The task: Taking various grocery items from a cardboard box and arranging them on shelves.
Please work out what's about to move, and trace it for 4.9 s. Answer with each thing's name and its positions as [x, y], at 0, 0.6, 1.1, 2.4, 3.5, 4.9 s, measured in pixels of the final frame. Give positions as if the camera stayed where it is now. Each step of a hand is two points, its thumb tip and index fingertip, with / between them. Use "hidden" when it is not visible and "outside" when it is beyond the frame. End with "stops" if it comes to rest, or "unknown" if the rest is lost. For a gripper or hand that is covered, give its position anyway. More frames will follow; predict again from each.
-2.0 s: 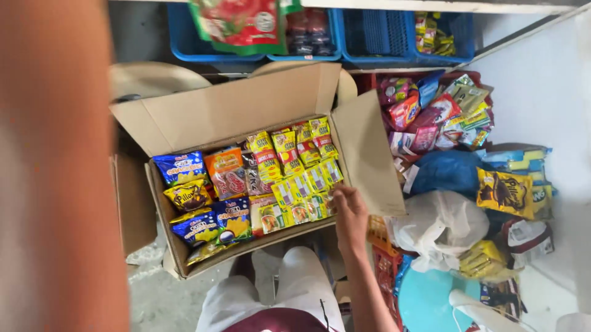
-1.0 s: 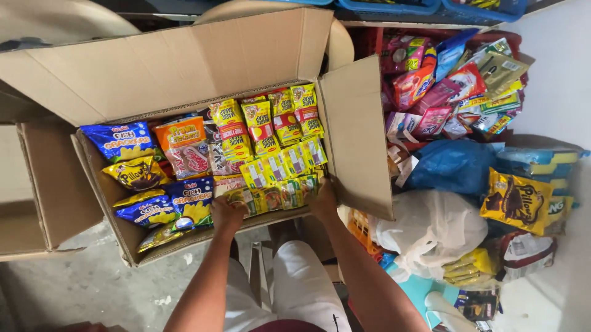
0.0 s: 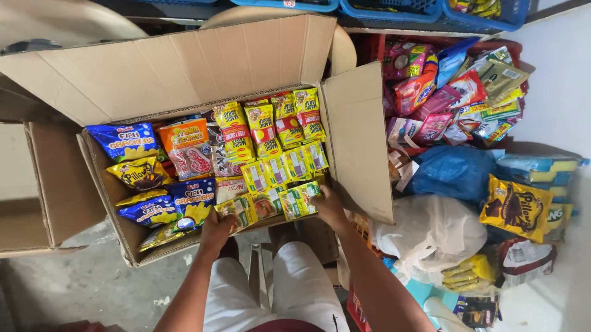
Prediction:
large yellow-green Knorr sachet bunch: [244, 210] [230, 226] [216, 242] [234, 327] hidden hidden
small pair of yellow-green Knorr sachets: [301, 200] [305, 192] [293, 210] stops
left hand: [234, 217]/[230, 216] [229, 231]/[219, 229] [221, 254]/[207, 242] [175, 311]/[184, 266] unknown
right hand: [310, 198]/[317, 186] [310, 196]/[320, 187] [251, 251]/[249, 221] outside/[285, 315] unknown

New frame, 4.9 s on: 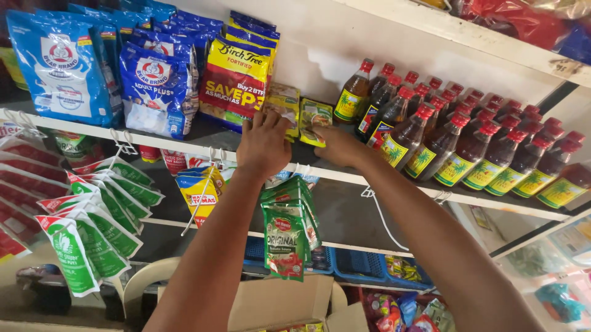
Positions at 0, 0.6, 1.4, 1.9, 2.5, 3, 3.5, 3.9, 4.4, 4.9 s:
large yellow-green Knorr sachet bunch: [316, 122] [315, 119] [318, 122] [329, 140] stops
left hand: [285, 143]/[288, 125] [283, 145]/[282, 125] [284, 145]/[289, 125] [290, 147]/[289, 131] [251, 253]/[255, 255] outside outside outside outside outside
right hand: [316, 152]/[309, 128] [316, 149]/[313, 120] [317, 152]/[319, 125] [338, 164]/[337, 131] outside outside outside outside outside outside

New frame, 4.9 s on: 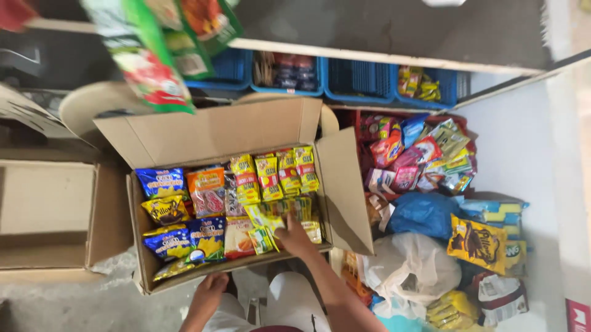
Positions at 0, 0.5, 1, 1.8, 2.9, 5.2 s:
long yellow seasoning sachet strip: [265, 219] [232, 249] [231, 245] hidden outside hidden
left hand: [222, 278]/[222, 276] [217, 209]/[242, 205] [228, 259]/[252, 229] unknown
right hand: [279, 227]/[282, 214] [247, 305]/[228, 274] [258, 302]/[259, 291] unknown

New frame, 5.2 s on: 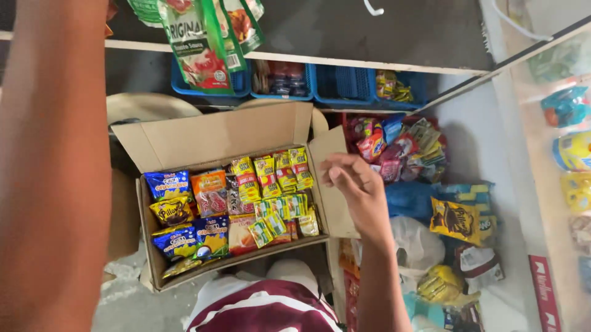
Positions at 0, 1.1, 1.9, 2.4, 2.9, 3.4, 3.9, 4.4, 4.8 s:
bunch of yellow-green Knorr sachet strips: [282, 207] [268, 202] [286, 223] [283, 249] [282, 240] [259, 262] [277, 268] [266, 257] [276, 264]
left hand: [128, 4]/outside [199, 302]/[196, 294] [228, 255]/[224, 247] [251, 251]/[253, 209] [262, 243]/[255, 200] [243, 264]/[231, 245] [275, 311]/[277, 256] [245, 281]/[238, 233] [238, 262]/[235, 233]
right hand: [335, 170]/[330, 159] [282, 206]/[290, 192] [297, 229]/[299, 219] [307, 260]/[298, 239] [317, 239]/[311, 226] [287, 252]/[287, 233] [287, 267]/[264, 215] [307, 269]/[293, 226] [316, 273]/[312, 237]

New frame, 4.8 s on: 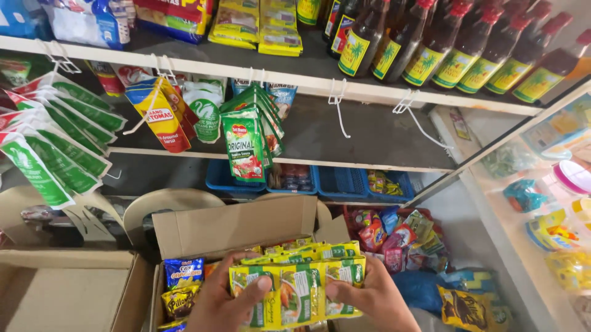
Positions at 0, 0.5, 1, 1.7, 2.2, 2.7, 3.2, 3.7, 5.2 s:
bunch of yellow-green Knorr sachet strips: [295, 289] [360, 274] [338, 63] outside [263, 13] [271, 19] [279, 30] [278, 23] [268, 12]
left hand: [265, 280]/[262, 263] [266, 274]/[268, 252] [236, 45]/[237, 18] [232, 56]/[224, 27] [230, 56]/[222, 30] [229, 55]/[222, 31] [228, 59]/[221, 34] [229, 60]/[223, 35] [232, 60]/[231, 32]
right hand: [329, 286]/[324, 262] [395, 282]/[379, 235] [357, 45]/[371, 24] outside [270, 29]/outside [244, 11]/[276, 3] [257, 38]/[295, 6] [260, 5]/outside outside

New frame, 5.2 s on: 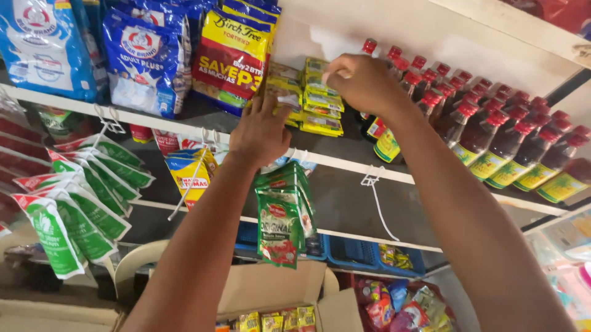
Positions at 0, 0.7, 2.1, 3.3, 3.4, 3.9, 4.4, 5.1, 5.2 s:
small pair of yellow-green Knorr sachets: hidden outside outside outside outside outside [340, 114] [308, 113] [308, 111]
left hand: [285, 133]/[289, 108] [301, 273]/[305, 262] outside outside outside [316, 143]/[312, 139] [280, 117]/[275, 114] [281, 121]/[275, 118] [282, 121]/[274, 119]
right hand: [325, 76]/[331, 71] [363, 313]/[357, 309] outside outside outside outside [364, 126]/[372, 110] [320, 137]/[324, 126] [319, 133]/[321, 120]

